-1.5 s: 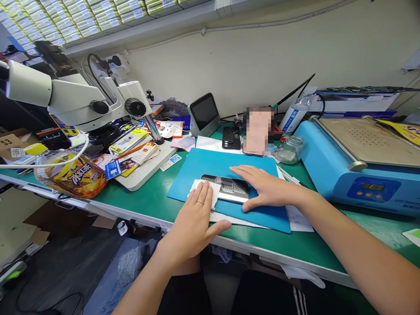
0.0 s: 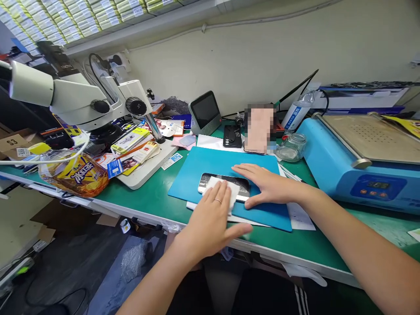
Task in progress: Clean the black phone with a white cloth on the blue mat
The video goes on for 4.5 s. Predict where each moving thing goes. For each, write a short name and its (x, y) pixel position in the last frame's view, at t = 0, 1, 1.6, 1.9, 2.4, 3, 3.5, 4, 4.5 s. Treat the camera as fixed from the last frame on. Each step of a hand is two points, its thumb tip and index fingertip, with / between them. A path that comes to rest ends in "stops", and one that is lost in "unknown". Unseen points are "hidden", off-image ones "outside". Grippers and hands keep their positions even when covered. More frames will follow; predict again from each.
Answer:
white cloth: (222, 192) (220, 184) (213, 184) (234, 189) (217, 184) (229, 184) (229, 184) (215, 180) (219, 182)
left hand: (253, 225)/(230, 186) (255, 212)/(230, 177) (239, 206)/(223, 180) (275, 226)/(249, 187) (242, 205)/(229, 177) (257, 208)/(241, 196) (265, 212)/(243, 195) (246, 200)/(231, 185) (247, 203)/(233, 187)

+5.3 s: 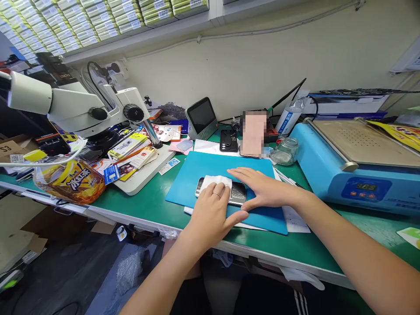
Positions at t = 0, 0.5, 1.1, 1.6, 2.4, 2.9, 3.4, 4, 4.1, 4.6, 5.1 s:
white cloth: (217, 186) (209, 186) (215, 185) (230, 189) (214, 182) (219, 187) (233, 187) (229, 189) (220, 188) (226, 190) (229, 190)
left hand: (249, 212)/(233, 192) (238, 209)/(225, 187) (247, 215)/(231, 188) (270, 228)/(248, 202) (245, 206)/(230, 188) (251, 224)/(236, 195) (272, 238)/(250, 193) (265, 242)/(242, 193) (250, 229)/(232, 190) (262, 239)/(241, 198) (269, 240)/(243, 198)

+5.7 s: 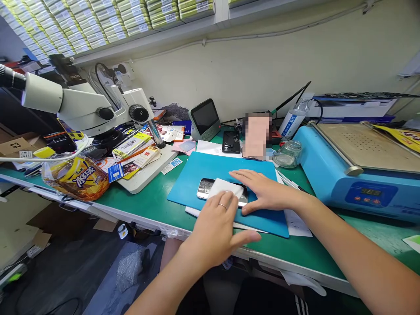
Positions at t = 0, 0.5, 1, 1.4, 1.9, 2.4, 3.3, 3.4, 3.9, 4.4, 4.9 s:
white cloth: (225, 190) (234, 192) (215, 185) (208, 184) (230, 190) (231, 187) (224, 188) (210, 184) (232, 189) (211, 180) (209, 186)
left hand: (263, 238)/(241, 201) (266, 222)/(250, 212) (242, 207)/(228, 191) (233, 204)/(224, 191) (264, 225)/(245, 206) (275, 225)/(247, 196) (259, 228)/(240, 199) (239, 213)/(224, 186) (275, 236)/(247, 193) (245, 206)/(222, 179) (236, 220)/(220, 189)

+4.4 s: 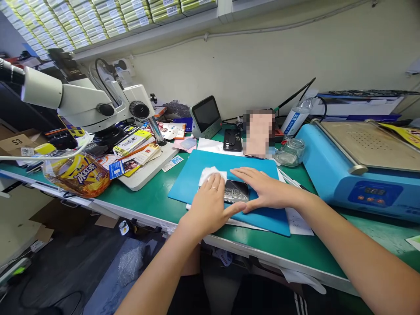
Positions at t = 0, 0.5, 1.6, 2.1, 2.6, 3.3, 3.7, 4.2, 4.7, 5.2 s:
white cloth: (213, 178) (210, 183) (235, 187) (214, 178) (208, 182) (196, 176) (196, 173) (196, 168) (196, 164) (196, 164)
black phone: (226, 190) (226, 191) (223, 189) (226, 190) (225, 190) (222, 189) (241, 179) (239, 181) (241, 181) (243, 182)
left hand: (246, 204)/(223, 176) (237, 218)/(222, 187) (278, 232)/(249, 189) (244, 204)/(225, 179) (236, 216)/(221, 184) (206, 196)/(207, 167) (225, 195)/(237, 166) (228, 194)/(238, 161) (229, 193)/(238, 159) (229, 196)/(238, 158)
right hand: (240, 209)/(229, 171) (240, 212)/(229, 171) (241, 209)/(230, 178) (240, 210)/(233, 184) (240, 210)/(231, 181) (205, 199)/(208, 183) (231, 189)/(227, 171) (225, 188)/(224, 171) (217, 190)/(223, 172) (217, 194)/(222, 172)

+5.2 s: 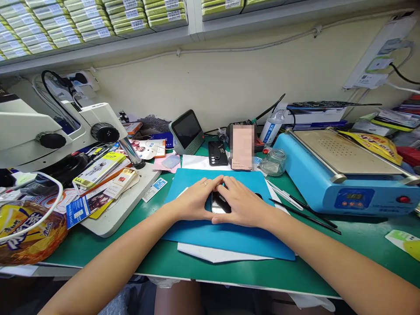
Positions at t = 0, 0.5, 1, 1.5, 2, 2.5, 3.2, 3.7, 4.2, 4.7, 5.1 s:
clear screen protector: (220, 202) (220, 202) (220, 202) (220, 202) (220, 202) (220, 202) (218, 203) (225, 198) (225, 187) (226, 184) (228, 181)
left hand: (224, 222)/(227, 176) (224, 221)/(227, 175) (223, 222)/(227, 175) (223, 222)/(227, 175) (223, 222)/(227, 174) (222, 220)/(226, 173) (221, 221)/(226, 172) (221, 207)/(225, 175) (212, 182)/(217, 185) (207, 178)/(212, 176) (212, 185)/(213, 173)
right hand: (210, 222)/(212, 192) (210, 223)/(212, 192) (212, 225)/(211, 195) (210, 224)/(210, 194) (208, 224)/(208, 191) (208, 223)/(208, 191) (208, 223)/(209, 191) (216, 212)/(217, 191) (227, 184)/(226, 184) (223, 184)/(225, 168) (224, 183)/(228, 172)

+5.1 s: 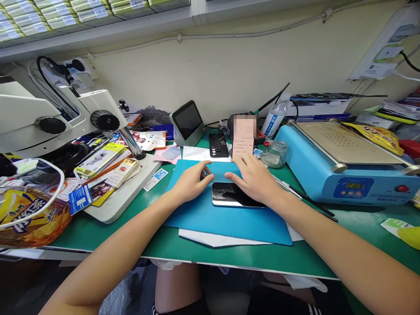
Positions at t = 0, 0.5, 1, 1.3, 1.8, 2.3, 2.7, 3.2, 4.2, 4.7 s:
white cloth: hidden hidden (183, 187) (183, 187) (183, 187) (183, 187) (184, 187) (180, 194) (211, 196) (225, 203)
black phone: (238, 194) (238, 194) (239, 195) (239, 196) (238, 197) (234, 200) stops
clear screen protector: (228, 171) (229, 171) (228, 171) (229, 172) (227, 173) (226, 177) (227, 179) stops
left hand: (213, 175)/(214, 163) (226, 197)/(225, 177) (230, 216)/(233, 186) (230, 209)/(234, 186) (228, 208)/(231, 188) (221, 198)/(223, 182) (197, 206)/(196, 183) (183, 188)/(189, 185) (215, 186)/(213, 180) (220, 195)/(220, 185)
right hand: (225, 172)/(229, 163) (225, 173)/(227, 164) (225, 172)/(226, 164) (225, 172)/(227, 165) (224, 172)/(226, 168) (224, 173)/(225, 170) (218, 188)/(218, 179) (219, 195)/(220, 189) (224, 187)/(229, 194) (227, 190)/(223, 193)

